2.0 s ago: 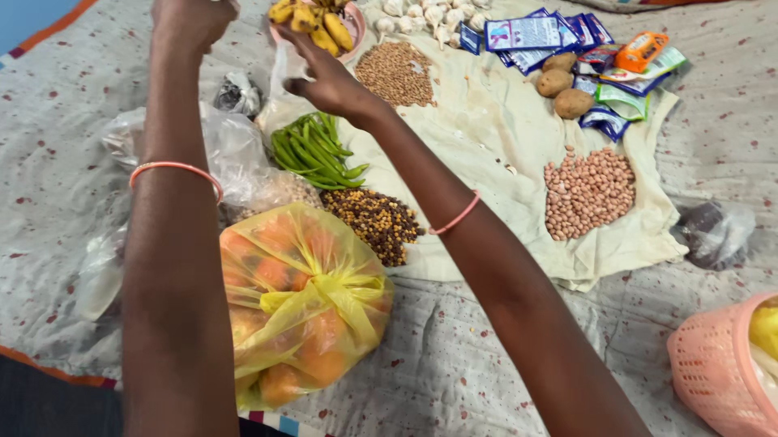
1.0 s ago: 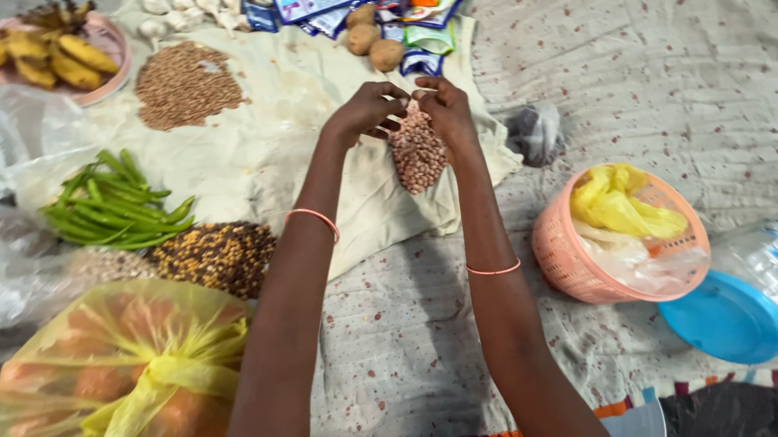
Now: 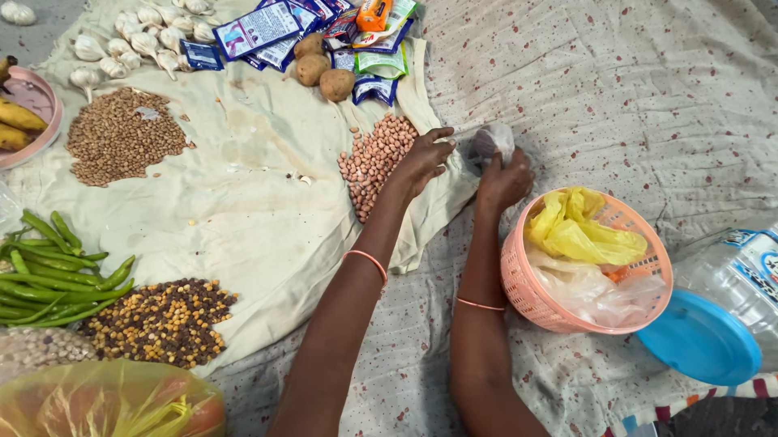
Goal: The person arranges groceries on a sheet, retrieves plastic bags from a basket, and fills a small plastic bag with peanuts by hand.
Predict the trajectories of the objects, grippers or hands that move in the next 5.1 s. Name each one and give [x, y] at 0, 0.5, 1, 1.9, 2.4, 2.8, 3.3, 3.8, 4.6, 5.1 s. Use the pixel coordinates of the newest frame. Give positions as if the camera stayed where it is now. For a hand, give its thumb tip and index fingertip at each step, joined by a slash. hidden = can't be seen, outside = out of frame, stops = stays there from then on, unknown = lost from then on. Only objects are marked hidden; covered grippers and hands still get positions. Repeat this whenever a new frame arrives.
small knotted bag of dark grains: [490, 144] [479, 134] [378, 164] outside outside outside stops
bunch of green chilies: [51, 274] [51, 274] [51, 274] [51, 274] [51, 274] [15, 295] [53, 271] [61, 243] [76, 240] [63, 270]
yellow bag of tomatoes: [109, 408] [109, 408] [109, 408] [109, 408] [109, 408] [109, 408] [109, 408] [109, 408] outside outside
pile of mixed black and yellow pulses: [160, 320] [160, 320] [160, 320] [160, 320] [160, 320] [160, 320] [160, 320] [160, 320] [160, 320] [103, 390]
left hand: [456, 146]/[454, 134] [453, 150]/[454, 121] [389, 178]/[373, 136] [25, 183]/[15, 168] outside outside outside outside outside outside
right hand: [496, 157]/[513, 152] [484, 128]/[490, 121] [375, 154]/[385, 147] [14, 164]/outside outside outside outside [33, 288]/[2, 249] [73, 283]/[73, 283] [39, 426]/outside

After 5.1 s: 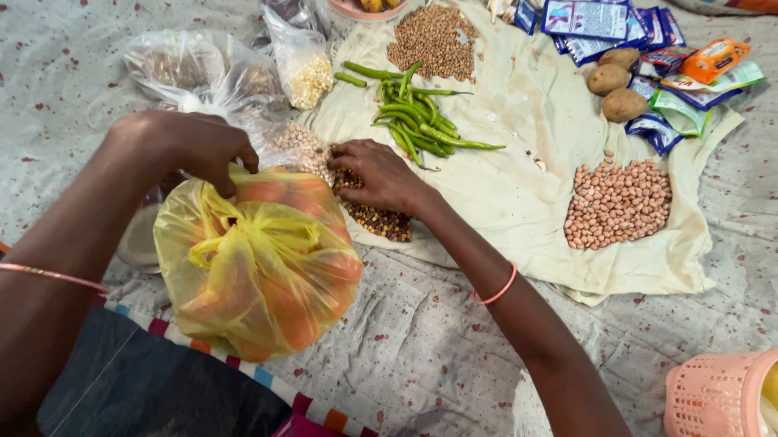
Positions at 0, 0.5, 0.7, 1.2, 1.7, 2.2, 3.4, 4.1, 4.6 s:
yellow bag of tomatoes: [258, 260] [284, 269] [284, 269] [284, 269] [284, 269] [283, 280] [278, 285] stops
clear bag of white beans: [299, 148] [321, 170] [312, 158] [287, 153] [277, 151] [261, 168] stops
pile of mixed black and yellow pulses: [372, 206] [385, 186] [385, 186] [397, 180] [382, 202] [389, 182] [382, 167] [370, 188] [375, 193]
left hand: [230, 203]/[245, 164] [313, 182]/[325, 142] [298, 155]/[304, 139] [259, 160]/[261, 155] [240, 177]/[242, 168] [341, 181]/[316, 130] [252, 190]/[239, 185] [250, 191]/[239, 186] [256, 196]/[239, 189]
right hand: [341, 198]/[330, 164] [343, 242]/[330, 196] [348, 232]/[334, 188] [332, 189]/[319, 169] [349, 174]/[350, 171] [261, 285]/[268, 226] [323, 193]/[327, 187] [308, 124]/[311, 129] [342, 140]/[342, 142]

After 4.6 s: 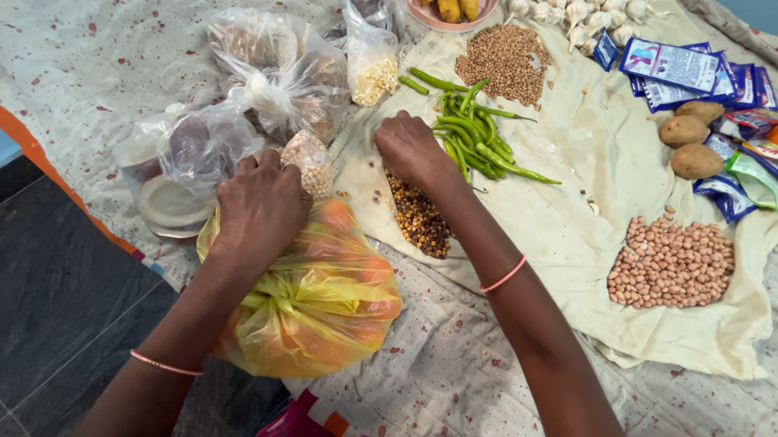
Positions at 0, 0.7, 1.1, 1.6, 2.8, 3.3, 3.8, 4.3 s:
bunch of green chilies: [474, 129] [474, 129] [474, 129] [474, 129] [474, 129] [474, 129] [483, 143] [492, 133]
pile of mixed black and yellow pulses: [419, 214] [427, 186] [422, 216] [414, 204] [416, 206] [433, 208] stops
cream cloth: [559, 191] [559, 191] [559, 191] [559, 191] [562, 206] [574, 191] stops
left hand: [301, 197]/[287, 186] [298, 188]/[292, 180] [337, 186]/[337, 175] [359, 162]/[354, 151] [376, 247]/[378, 229] [425, 186]/[433, 184] [453, 158]/[458, 151] [465, 149]/[471, 144]
right hand: [394, 151]/[393, 152] [363, 201]/[372, 197] [392, 196]/[399, 191] [409, 195]/[408, 187] [438, 261]/[455, 257] [485, 241]/[483, 234] [483, 210]/[479, 199] [496, 196]/[494, 184]

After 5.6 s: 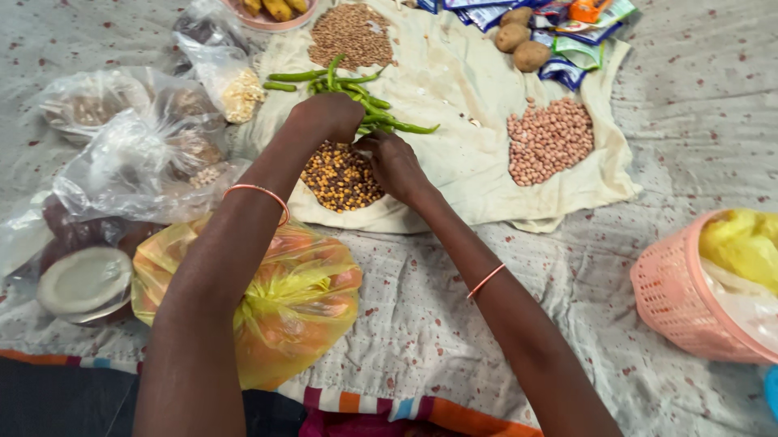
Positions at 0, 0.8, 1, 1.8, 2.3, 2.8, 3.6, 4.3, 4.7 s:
crumpled translucent plastic bags: [739, 297] [739, 297] [734, 280] outside [773, 194] [754, 191] [774, 218] outside [766, 248]
empty yellow plastic bag: [742, 246] [742, 246] [742, 246] [742, 246] [742, 246] outside hidden hidden outside
left hand: [343, 138]/[345, 133] [630, 194]/[652, 180] [746, 243]/[764, 234] outside outside outside outside outside outside
right hand: [376, 156]/[354, 147] [605, 232]/[612, 219] outside outside outside outside outside outside outside

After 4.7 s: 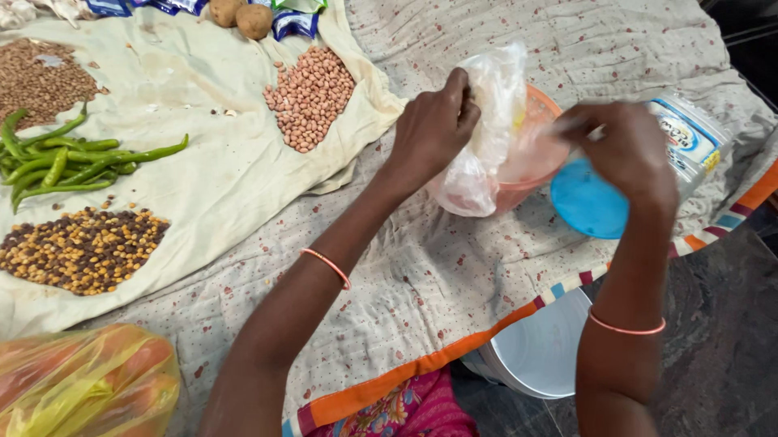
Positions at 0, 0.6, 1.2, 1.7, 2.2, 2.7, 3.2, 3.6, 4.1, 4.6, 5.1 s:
crumpled translucent plastic bags: [489, 121] [496, 158] [489, 159] [486, 126] [485, 144] stops
small clear plastic bag: [537, 148] [630, 69] [513, 165] [546, 60] [509, 19] [327, 44] [205, 83] [143, 35] [136, 97] [126, 52] [214, 50]
left hand: [473, 103]/[464, 93] [487, 136]/[485, 139] [489, 135]/[491, 137] [469, 215]/[467, 195] [485, 148]/[472, 136] [282, 59]/[278, 41] [101, 62]/[95, 97] [85, 69]/[96, 58] [129, 100]/[130, 82] [63, 74]/[63, 33] [287, 107]/[320, 98]
right hand: [560, 146]/[556, 135] [688, 42]/[686, 17] [505, 166]/[503, 156] [543, 80]/[534, 64] [558, 5]/outside [386, 57]/[379, 73] [303, 87]/[311, 96] [221, 60]/outside [144, 93]/[150, 89] [172, 61]/[174, 22] [256, 54]/[226, 44]

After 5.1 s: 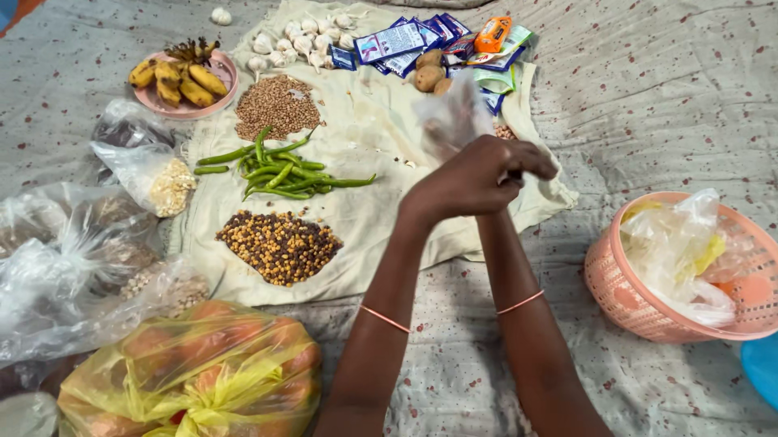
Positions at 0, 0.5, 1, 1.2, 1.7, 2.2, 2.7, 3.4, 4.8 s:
small clear plastic bag: [452, 115] [441, 121] [383, 108] [390, 126] [407, 182] [414, 161] [400, 149] [403, 152] [409, 153]
handful of pink peanuts: [503, 131] [503, 131] [503, 131] [503, 131] [503, 131] [482, 164] [485, 152] [498, 158] [418, 173]
left hand: [506, 179]/[541, 178] [397, 98]/[395, 69] [312, 100]/[312, 85] [347, 103]/[330, 77] [414, 138]/[413, 133] [410, 137]/[419, 134] [425, 152]/[438, 129] [426, 164]/[441, 140] [411, 154]/[407, 118]
right hand: [479, 122]/[452, 108] [501, 107]/[439, 84] [485, 108]/[440, 111] [398, 134]/[397, 139] [415, 166]/[416, 155] [465, 164]/[480, 158] [465, 161]/[478, 162] [523, 132]/[509, 140] [460, 150]/[460, 143]

